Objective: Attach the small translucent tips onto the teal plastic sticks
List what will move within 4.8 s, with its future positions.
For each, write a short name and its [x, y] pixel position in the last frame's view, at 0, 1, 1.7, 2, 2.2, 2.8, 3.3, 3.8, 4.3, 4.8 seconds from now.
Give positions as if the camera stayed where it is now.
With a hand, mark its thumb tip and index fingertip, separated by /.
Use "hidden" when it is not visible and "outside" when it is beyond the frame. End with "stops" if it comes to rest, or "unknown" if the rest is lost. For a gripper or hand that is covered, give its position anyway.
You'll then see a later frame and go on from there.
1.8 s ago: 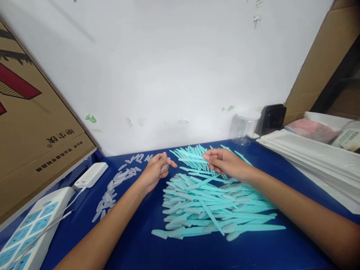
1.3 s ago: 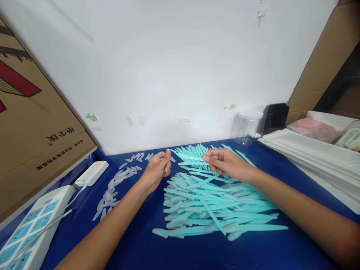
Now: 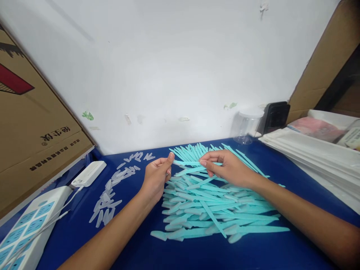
teal plastic stick: [195, 164] [197, 179] hidden hidden hidden hidden hidden hidden hidden hidden
small bunch of teal sticks: hidden hidden [224, 162] [224, 162] [224, 162] [224, 156] [221, 145] [209, 148] [206, 153] [195, 172]
small translucent tip: [175, 162] [179, 185] hidden hidden hidden hidden hidden hidden hidden hidden
small translucent tip: hidden hidden hidden hidden hidden hidden hidden [173, 159] [162, 175] [160, 173]
left hand: [176, 155]/[169, 168] [166, 159]/[168, 157] [175, 163]/[176, 154] [175, 163]/[176, 153] [176, 161]/[176, 153] [173, 155]/[176, 156] [180, 163]/[181, 157] [176, 155]/[178, 157] [158, 153]/[159, 151] [150, 152]/[150, 150]
right hand: [201, 162]/[202, 170] [199, 177]/[204, 183] [222, 145]/[223, 150] [219, 154]/[230, 157] [216, 163]/[227, 161] [223, 162]/[229, 164] [221, 148]/[223, 151] [212, 149]/[216, 156] [208, 155]/[212, 161] [200, 172]/[208, 179]

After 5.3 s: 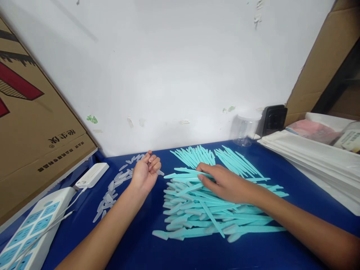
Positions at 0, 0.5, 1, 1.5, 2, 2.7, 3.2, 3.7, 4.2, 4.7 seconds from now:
small bunch of teal sticks: [193, 175] [193, 173] [191, 174] [189, 176] [190, 175] [201, 155] [205, 154] [205, 154] [202, 161] [203, 161]
small translucent tip: [161, 173] [162, 173] [164, 175] [168, 178] [169, 177] hidden hidden hidden hidden hidden
small translucent tip: hidden hidden hidden hidden hidden hidden [174, 158] [181, 165] [186, 171] [188, 169]
left hand: [151, 154]/[150, 152] [153, 154]/[152, 153] [157, 155]/[157, 154] [166, 158]/[167, 159] [169, 156]/[171, 158] [176, 161]/[176, 153] [178, 158]/[181, 166] [180, 164]/[177, 177] [186, 170]/[177, 181] [186, 167]/[184, 180]
right hand: [199, 178]/[202, 182] [200, 177]/[202, 181] [198, 179]/[201, 183] [196, 183]/[200, 188] [198, 177]/[202, 184] [207, 156]/[211, 163] [209, 153]/[210, 159] [209, 154]/[210, 158] [205, 160]/[208, 165] [205, 160]/[209, 166]

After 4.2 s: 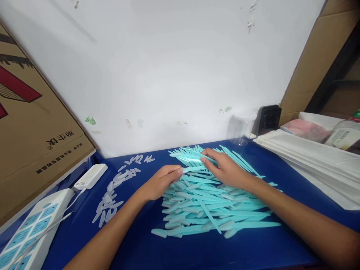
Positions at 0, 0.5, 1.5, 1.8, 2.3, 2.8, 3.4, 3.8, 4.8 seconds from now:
left hand: [184, 170]/[175, 180] [184, 166]/[182, 180] [177, 159]/[175, 157] [177, 160]/[176, 156] [177, 159]/[175, 158] [177, 159]/[170, 155] [183, 163]/[176, 156] [181, 162]/[174, 153] [158, 159]/[157, 161]
right hand: [202, 160]/[205, 164] [202, 160]/[206, 165] [204, 156]/[209, 162] [204, 156]/[209, 164] [203, 158]/[207, 165] [202, 160]/[205, 166] [198, 166]/[198, 170] [199, 164]/[200, 170] [202, 159]/[206, 166]

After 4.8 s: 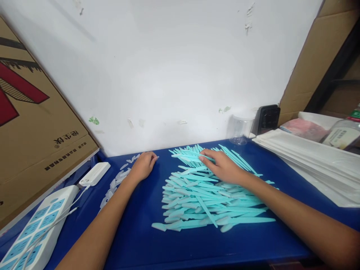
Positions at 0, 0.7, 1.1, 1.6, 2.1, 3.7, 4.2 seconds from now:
small bunch of teal sticks: [198, 156] [195, 162] [195, 164] [196, 161] [195, 162] [195, 175] hidden
small translucent tip: [156, 157] [174, 159] [178, 163] [173, 157] [175, 159] hidden hidden
left hand: [158, 157]/[157, 160] [174, 159]/[176, 158] [176, 163]/[177, 161] [171, 158]/[172, 155] [174, 159]/[174, 159] [176, 163]/[172, 171] [185, 173]/[187, 169]
right hand: [200, 158]/[205, 164] [197, 163]/[203, 171] [197, 164]/[201, 172] [198, 161]/[204, 169] [197, 163]/[202, 170] [198, 175]/[202, 180] [201, 167]/[204, 174]

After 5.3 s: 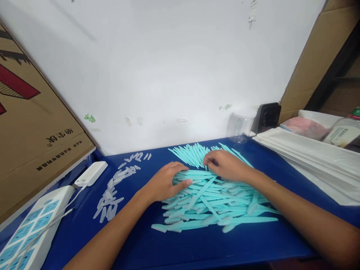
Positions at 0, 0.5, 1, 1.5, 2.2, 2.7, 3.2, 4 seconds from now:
left hand: [192, 183]/[192, 171] [194, 186]/[197, 170] [199, 192]/[200, 176] [201, 202]/[200, 175] [199, 194]/[198, 171] [196, 187]/[197, 171] [192, 180]/[193, 170] [189, 175]/[191, 169]
right hand: [211, 165]/[207, 169] [208, 156]/[215, 158] [207, 158]/[210, 162] [212, 179]/[211, 183] [205, 163]/[209, 166] [218, 157]/[237, 150] [222, 159]/[231, 157] [225, 160]/[232, 161]

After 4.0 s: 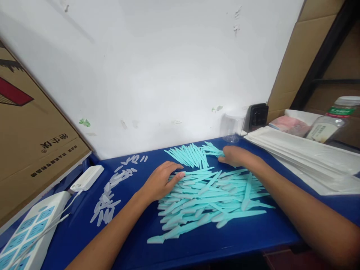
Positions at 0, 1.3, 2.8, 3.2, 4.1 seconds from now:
large bunch of teal sticks: [218, 153] [214, 138] [220, 135] [219, 141] [213, 138]
left hand: [183, 174]/[186, 169] [181, 171]/[184, 167] [180, 171]/[183, 171] [179, 170]/[182, 170] [172, 163]/[173, 163]
right hand: [219, 159]/[226, 160] [214, 145]/[216, 146] [207, 138]/[219, 146] [207, 139]/[215, 148] [206, 137]/[214, 144]

